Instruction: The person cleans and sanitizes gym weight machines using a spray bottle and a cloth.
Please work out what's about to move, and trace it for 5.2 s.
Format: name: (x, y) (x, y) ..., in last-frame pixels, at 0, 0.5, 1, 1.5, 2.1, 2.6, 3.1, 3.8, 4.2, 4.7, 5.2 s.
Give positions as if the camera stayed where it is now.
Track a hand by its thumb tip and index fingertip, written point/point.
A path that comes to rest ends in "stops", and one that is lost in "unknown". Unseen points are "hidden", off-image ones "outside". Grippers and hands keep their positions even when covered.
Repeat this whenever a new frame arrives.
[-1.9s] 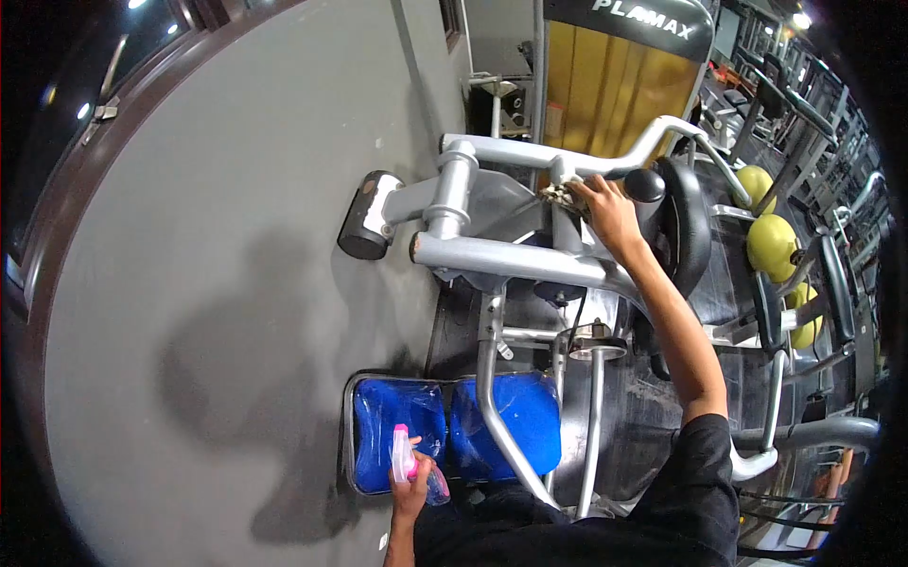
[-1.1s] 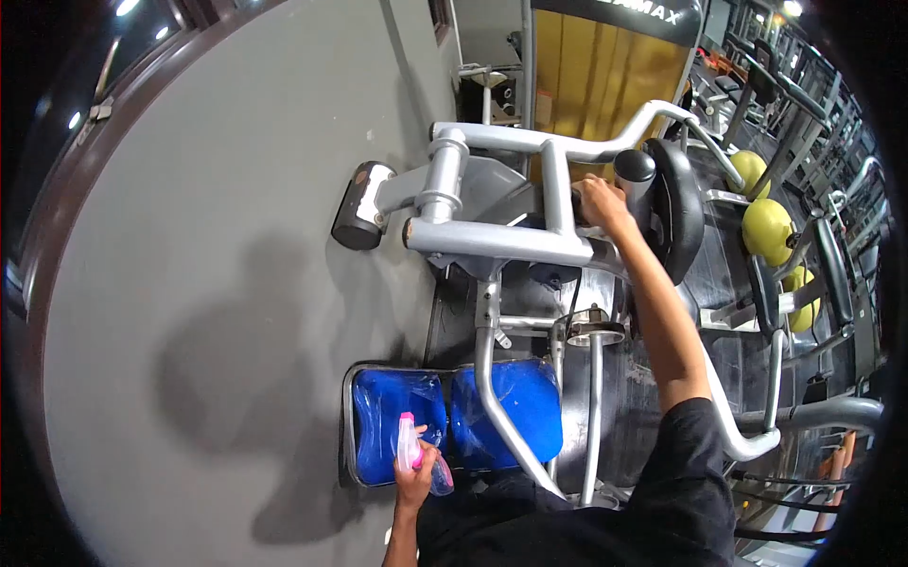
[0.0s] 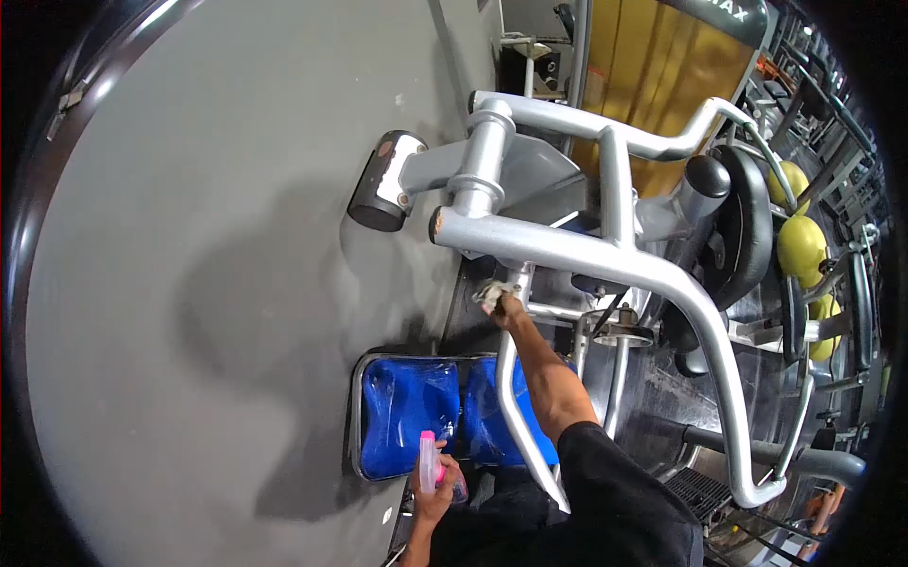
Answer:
clear spray bottle with pink nozzle: (438, 471) (436, 462) (438, 462) (440, 463) (439, 479) (424, 503) (455, 527) (529, 560) outside outside outside
beige cleaning cloth: (492, 295) (523, 301) (567, 310) (596, 310) (581, 301) (649, 288) (734, 458) (744, 501) (644, 554) (650, 545) (642, 543)
left hand: (458, 466)/(446, 454) (449, 457)/(443, 449) (451, 458)/(443, 440) (454, 461)/(447, 440) (453, 476)/(447, 455) (438, 500)/(433, 481) (470, 528)/(470, 507) (543, 562)/(543, 540) outside outside outside/(569, 561)
right hand: (502, 280)/(495, 277) (542, 247)/(531, 242) (571, 314)/(588, 309) (590, 327)/(603, 309) (577, 325)/(579, 304) (654, 314)/(665, 291) (727, 481)/(745, 463) (733, 518)/(759, 502) (645, 556)/(652, 547) (644, 551)/(647, 544) (641, 551)/(647, 541)

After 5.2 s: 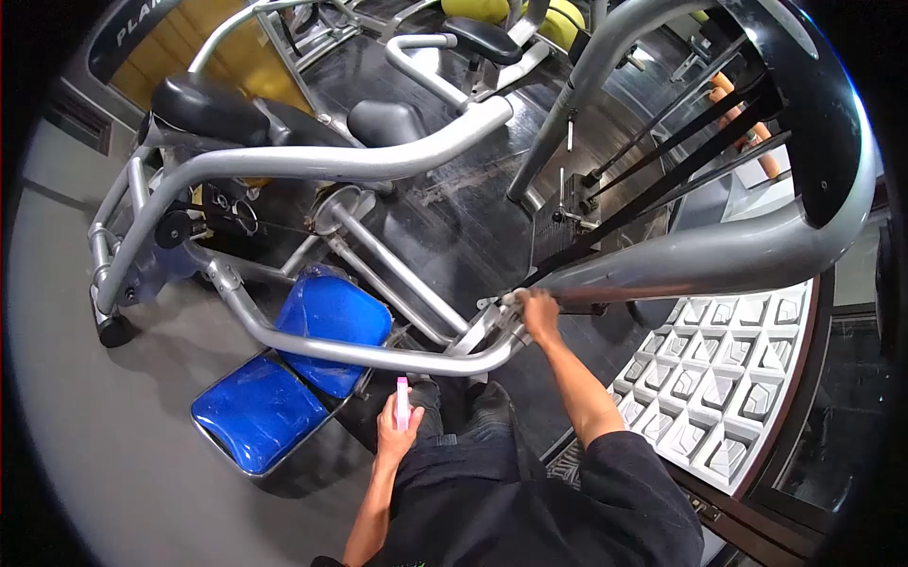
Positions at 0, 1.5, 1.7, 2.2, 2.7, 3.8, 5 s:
clear spray bottle with pink nozzle: (403, 407) (529, 397) (536, 399) (478, 352) (456, 336) (441, 339) (455, 333)
beige cleaning cloth: (515, 302) (674, 358) (820, 312) (681, 277) (733, 247) (657, 247) (783, 253)
left hand: (422, 409)/(408, 392) (548, 411)/(556, 381) (556, 415)/(562, 384) (502, 370)/(510, 337) (482, 357)/(487, 325) (465, 356)/(471, 325) (477, 353)/(485, 324)
right hand: (525, 308)/(518, 296) (683, 374)/(681, 348) (805, 327)/(833, 316) (663, 311)/(673, 278) (707, 274)/(713, 247) (666, 291)/(672, 245) (751, 293)/(780, 250)

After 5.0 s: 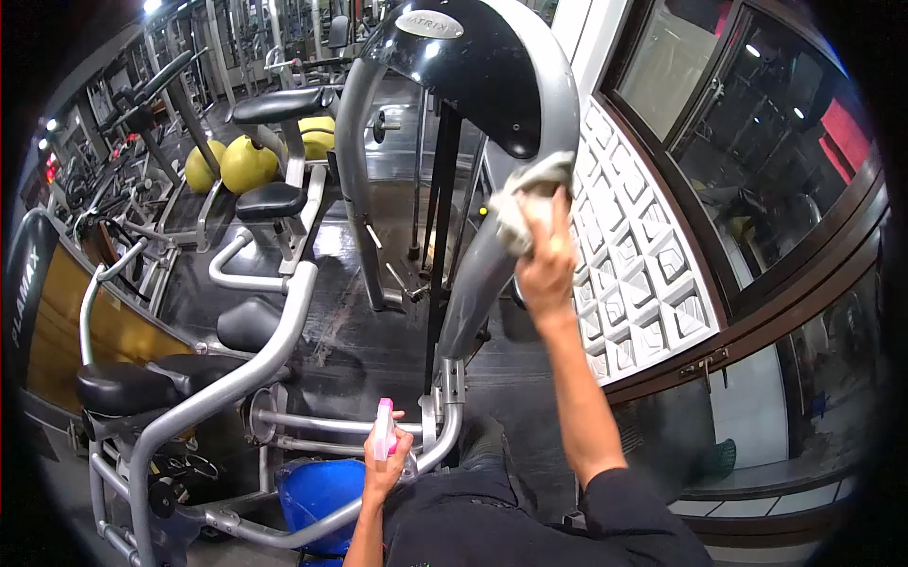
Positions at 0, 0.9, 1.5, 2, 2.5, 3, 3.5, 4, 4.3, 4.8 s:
clear spray bottle with pink nozzle: (387, 435) (405, 433) (379, 452) (391, 432) (390, 441) (384, 440) (398, 436) (422, 431) (436, 412) (507, 414)
beige cleaning cloth: (528, 197) (479, 284) (583, 156) (494, 317) (485, 327) (507, 259) (447, 377) (424, 396) (406, 383) (446, 307)
left hand: (411, 436)/(401, 415) (427, 436)/(419, 415) (401, 449)/(388, 428) (413, 432)/(403, 412) (412, 441)/(402, 421) (404, 437)/(392, 418) (418, 431)/(403, 408) (435, 418)/(427, 396) (454, 417)/(432, 385) (458, 335)/(445, 316)
right hand: (534, 242)/(520, 201) (477, 320)/(478, 280) (592, 173)/(596, 154) (494, 327)/(501, 310) (487, 334)/(493, 319) (508, 292)/(504, 264) (452, 383)/(455, 370) (453, 416)/(449, 379) (441, 448)/(440, 395) (495, 415)/(518, 378)

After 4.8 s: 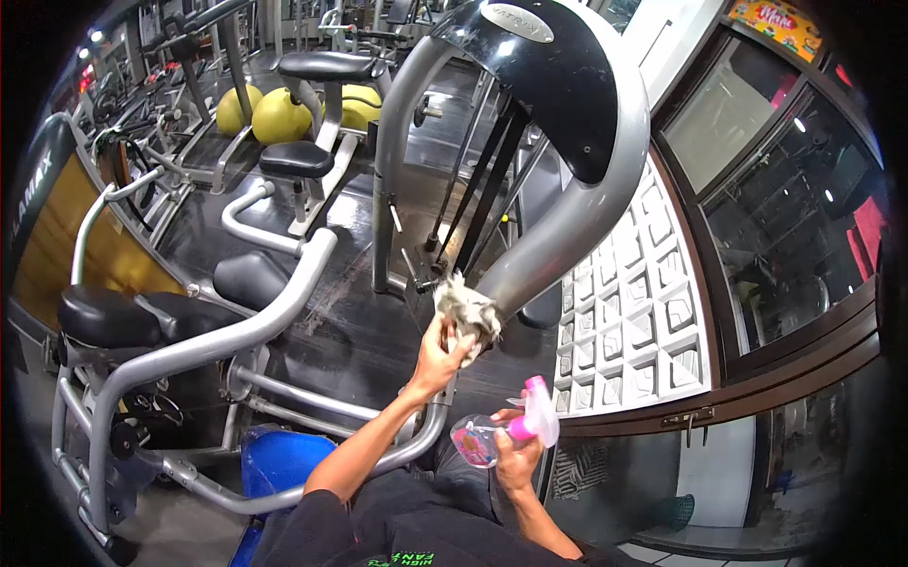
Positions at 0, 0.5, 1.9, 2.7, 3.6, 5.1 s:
clear spray bottle with pink nozzle: (505, 431) (521, 425) (495, 433) (513, 431) (536, 439) (507, 420)
beige cleaning cloth: (465, 310) (510, 281) (451, 312) (497, 312) (485, 351) (517, 379)
left hand: (472, 341)/(462, 319) (512, 293)/(512, 260) (450, 327)/(447, 307) (515, 337)/(510, 323) (470, 340)/(481, 336) (524, 447)/(504, 377)
right hand: (494, 430)/(523, 398) (516, 423)/(543, 397) (487, 432)/(497, 423) (507, 425)/(525, 408) (535, 435)/(561, 410) (529, 403)/(536, 361)

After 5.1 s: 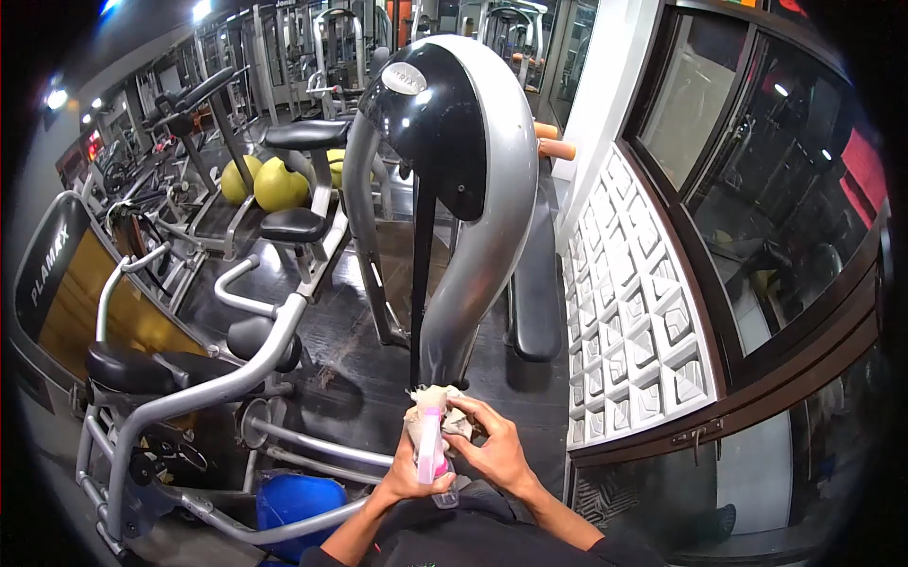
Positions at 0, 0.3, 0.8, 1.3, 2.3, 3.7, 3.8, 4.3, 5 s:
clear spray bottle with pink nozzle: (436, 454) (433, 450) (435, 452) (398, 448) (350, 456) (343, 450) (344, 450) (342, 458) (344, 468)
beige cleaning cloth: (438, 415) (452, 398) (493, 363) (519, 208) (503, 163) (450, 385) (436, 403) (464, 382) (485, 259)
left hand: (456, 480)/(432, 414) (453, 472)/(429, 414) (450, 473)/(415, 395) (412, 463)/(401, 417) (355, 468)/(365, 439) (349, 456)/(360, 430) (350, 455)/(361, 432) (348, 463)/(356, 432) (350, 474)/(354, 438)
right hand: (447, 437)/(453, 398) (462, 413)/(477, 378) (529, 339)/(562, 301) (533, 166)/(552, 132) (493, 117)/(499, 85) (444, 398)/(457, 383) (439, 408)/(449, 391) (503, 383)/(493, 372) (477, 275)/(454, 253)

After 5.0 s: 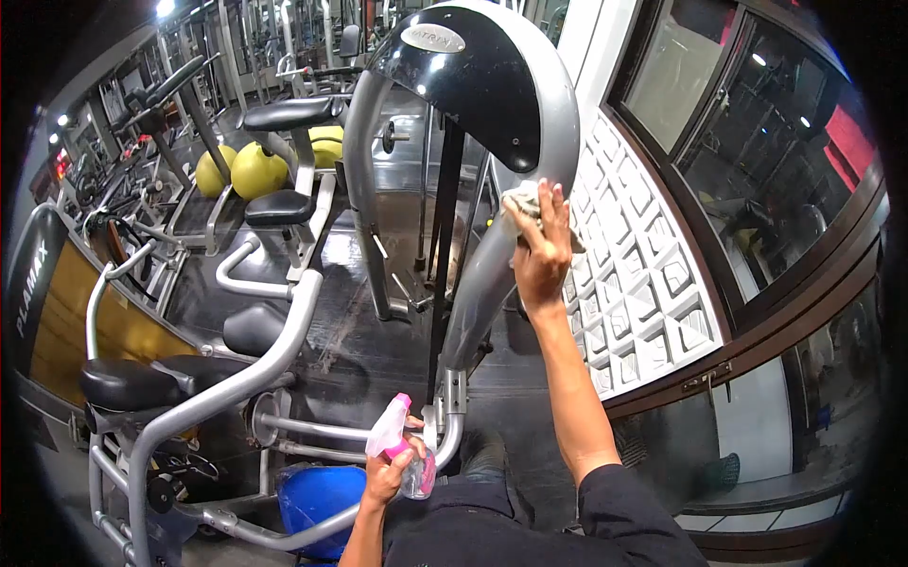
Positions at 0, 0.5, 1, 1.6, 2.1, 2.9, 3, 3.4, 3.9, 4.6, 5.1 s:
clear spray bottle with pink nozzle: (403, 448) (425, 442) (439, 438) (497, 395) (568, 178) (566, 213) (557, 237) (584, 243) (573, 221) stops
beige cleaning cloth: (536, 211) (467, 372) (442, 400) (422, 379) (361, 405) (383, 420) (391, 408) (384, 281) (399, 211) (398, 208) (430, 12)
left hand: (412, 452)/(406, 414) (436, 450)/(432, 409) (440, 436)/(435, 399) (436, 431)/(425, 379) (374, 438)/(359, 397) (392, 426)/(349, 393) (392, 420)/(360, 392) (386, 282)/(376, 262) (392, 212)/(376, 197) (352, 214)/(365, 187) (418, 36)/(410, 3)
right hand: (526, 228)/(507, 206) (473, 382)/(480, 334) (465, 410)/(452, 365) (486, 398)/(502, 352) (547, 132)/(547, 125) (557, 169)/(549, 144) (558, 198)/(550, 171) (585, 219)/(573, 200) (565, 209)/(545, 196) (562, 214)/(545, 201) (564, 211)/(546, 206)

